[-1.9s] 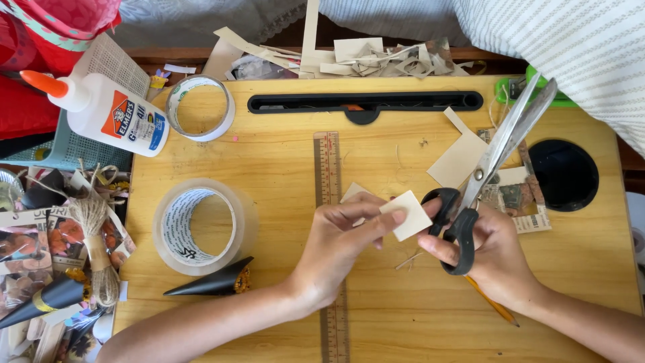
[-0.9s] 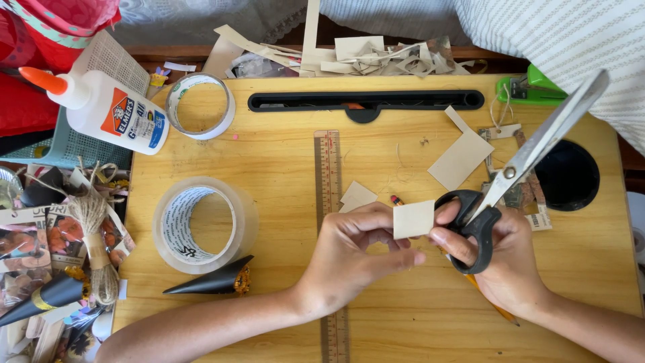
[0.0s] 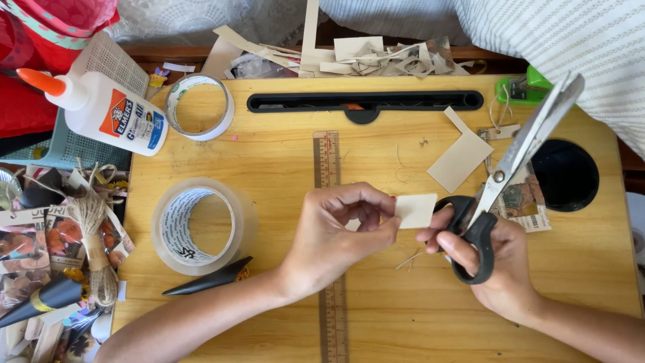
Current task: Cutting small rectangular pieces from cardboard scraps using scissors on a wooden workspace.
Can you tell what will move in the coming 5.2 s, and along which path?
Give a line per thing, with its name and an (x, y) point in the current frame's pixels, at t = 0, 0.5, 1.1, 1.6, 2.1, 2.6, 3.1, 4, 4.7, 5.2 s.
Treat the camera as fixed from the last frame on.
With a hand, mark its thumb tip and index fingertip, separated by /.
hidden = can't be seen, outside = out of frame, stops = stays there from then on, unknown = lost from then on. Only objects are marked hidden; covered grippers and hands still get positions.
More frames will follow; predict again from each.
black-handled scissors: (497, 180) (498, 184) (477, 186) (421, 236) (423, 246) (421, 248) (419, 247) (418, 249) stops
small cream cardboard rectangle: (415, 211) (422, 214) (413, 227) (374, 187) (381, 205) (379, 205) (377, 203) (374, 203) stops
left hand: (401, 224)/(398, 217) (405, 223)/(406, 216) (409, 229)/(407, 224) (379, 204)/(377, 198) (383, 221)/(385, 220) (379, 220)/(385, 219) (378, 217)/(381, 219) (377, 217)/(380, 220) (374, 221)/(375, 224) (376, 221)/(376, 224)
right hand: (444, 235)/(435, 231) (440, 232)/(443, 237) (431, 237)/(432, 237) (413, 297)/(386, 242) (412, 301)/(400, 274) (410, 297)/(401, 270) (408, 291)/(403, 269) (410, 294)/(404, 272) stops

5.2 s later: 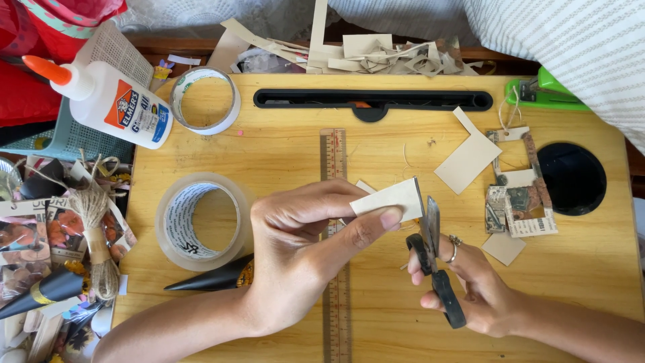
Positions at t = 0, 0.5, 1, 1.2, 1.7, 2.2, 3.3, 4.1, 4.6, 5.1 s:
black-handled scissors: (430, 252) (430, 253) (431, 253) (431, 254) (430, 253) (430, 251) (429, 251) (432, 246) (491, 172) (496, 200)
small cream cardboard rectangle: (389, 202) (390, 203) (393, 209) (393, 210) (393, 210) (392, 208) (393, 211) (404, 221) (409, 206) (424, 249)
left hand: (393, 220)/(393, 223) (393, 220)/(393, 223) (398, 224)/(401, 227) (398, 226)/(400, 225) (396, 226)/(399, 225) (397, 224)/(397, 227) (397, 227)/(397, 227) (407, 235)/(410, 235) (415, 224)/(375, 241) (428, 253)/(436, 254)
right hand: (421, 298)/(415, 272) (421, 296)/(415, 272) (424, 300)/(416, 272) (425, 300)/(417, 273) (423, 296)/(417, 272) (421, 292)/(417, 272) (421, 293)/(417, 272) (418, 283)/(420, 273) (465, 234)/(444, 221) (451, 252)/(459, 264)

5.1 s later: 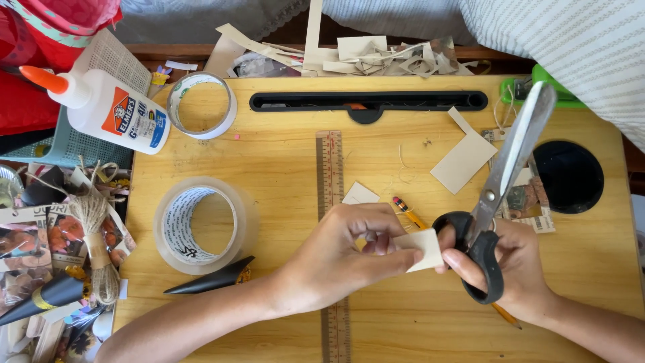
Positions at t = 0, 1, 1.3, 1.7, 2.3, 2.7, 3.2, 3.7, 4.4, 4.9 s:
black-handled scissors: (489, 200) (475, 209) (422, 248) (424, 247) (423, 247) (423, 247) (424, 247) (424, 245) stops
small cream cardboard rectangle: (418, 250) (405, 206) (393, 202) (393, 203) (393, 202) (392, 203) (392, 204) (390, 203) (390, 206) (398, 215)
left hand: (421, 254)/(429, 255) (402, 216)/(391, 236) (389, 210)/(380, 235) (389, 214)/(374, 239) (389, 214)/(376, 238) (389, 212)/(368, 245) (387, 214)/(374, 238) (387, 212)/(369, 241) (388, 214)/(367, 247) (395, 221)/(377, 252)
right hand: (446, 253)/(454, 264) (439, 273)/(423, 233) (412, 303)/(400, 272) (412, 304)/(402, 270) (413, 303)/(403, 270) (412, 302)/(405, 270) (414, 301)/(409, 272) (410, 296)/(411, 275) (407, 294)/(409, 269) (413, 295)/(410, 270)

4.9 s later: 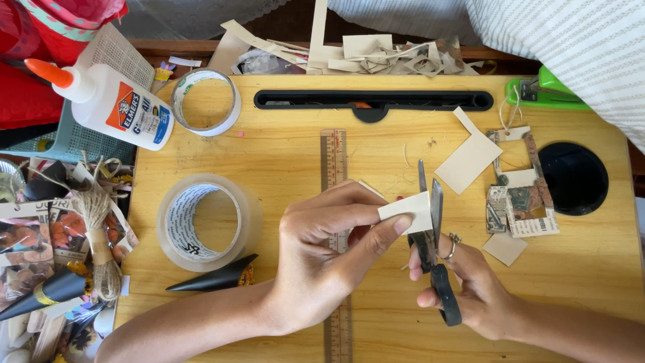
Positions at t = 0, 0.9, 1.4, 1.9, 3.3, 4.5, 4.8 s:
black-handled scissors: (432, 242) (480, 179) (483, 138) (505, 128) (557, 331) outside outside
small cream cardboard rectangle: (406, 214) (417, 214) (359, 216) hidden (420, 227) hidden hidden
collage frame tag with twine loop: (522, 182) (522, 182) (522, 182) (522, 182) (522, 182) (522, 182) outside
small cream cardboard rectangle: (370, 189) (370, 189) (370, 189) (367, 200) (355, 189) (287, 209) (287, 209)
left hand: (404, 220)/(385, 251) (411, 213)/(403, 236) (328, 207)/(327, 193) (338, 260)/(375, 223) (416, 232)/(424, 218) (504, 238)/(524, 247) (534, 258)/(566, 235)
right hand: (418, 295)/(415, 270) (453, 230)/(432, 199) (469, 195)/(444, 185) (486, 184)/(464, 164) (593, 361)/(590, 324) outside/(557, 358) outside/(555, 356)

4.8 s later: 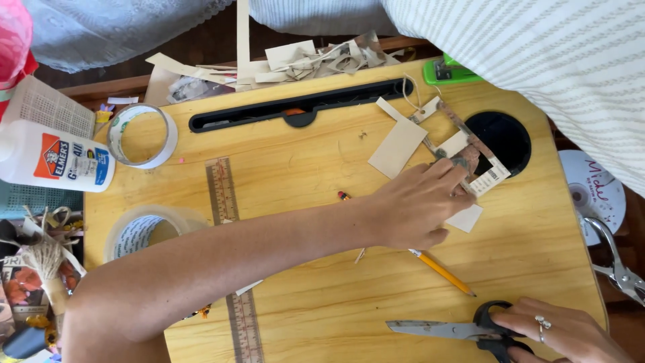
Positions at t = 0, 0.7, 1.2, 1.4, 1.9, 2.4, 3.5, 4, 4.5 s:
black-handled scissors: (470, 332) (466, 333) (466, 336) (479, 319) (494, 283) (461, 275) (411, 217) (411, 228) (398, 245)
cream cardboard piece with a thin tail: (397, 146) (397, 146) (397, 146) (397, 146) (397, 146) (353, 147) (310, 208) (341, 257) (346, 284)
cardboard square with one newsprint side: (465, 217) (458, 210) (453, 198) (408, 217) (386, 220) (427, 232) stops
collage frame tag with twine loop: (459, 146) (434, 158) stops
left hand: (442, 228)/(464, 202) (442, 234)/(443, 207) (443, 192)/(446, 202) (391, 212)/(396, 216) (382, 229)/(386, 210) (351, 148)/(342, 121) (285, 242)/(295, 231) (291, 260)/(291, 277) (297, 305)/(298, 317)
right hand: (509, 345)/(494, 317) (503, 348)/(491, 318) (499, 351)/(485, 320) (501, 341)/(488, 306) (499, 331)/(489, 284) (469, 321)/(462, 283) (431, 278)/(401, 262) (431, 296)/(402, 278) (373, 313)/(377, 295)

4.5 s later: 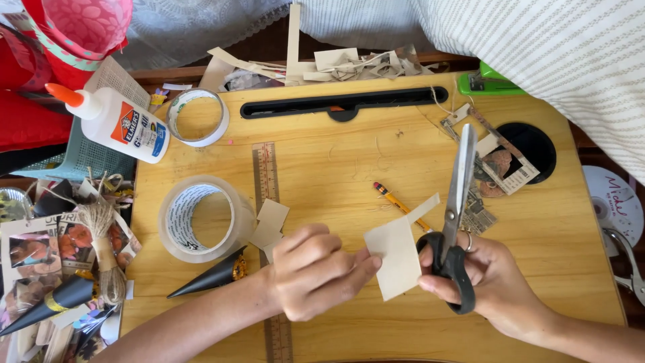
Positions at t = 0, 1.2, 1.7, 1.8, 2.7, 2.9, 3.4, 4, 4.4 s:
black-handled scissors: (450, 222) (434, 287) (440, 281) stops
cream cardboard piece with a thin tail: (394, 257) (395, 191) (402, 202) (401, 199) (403, 193) (403, 194) (405, 197) stops
left hand: (374, 252)/(375, 262) (381, 216)/(376, 189) (392, 225)/(387, 196) (390, 227)/(387, 191) (391, 228)/(386, 186) (393, 229)/(385, 187) (392, 231)/(387, 190) stops
right hand: (421, 285)/(426, 268) (427, 342)/(409, 295) (432, 330)/(417, 294) stops

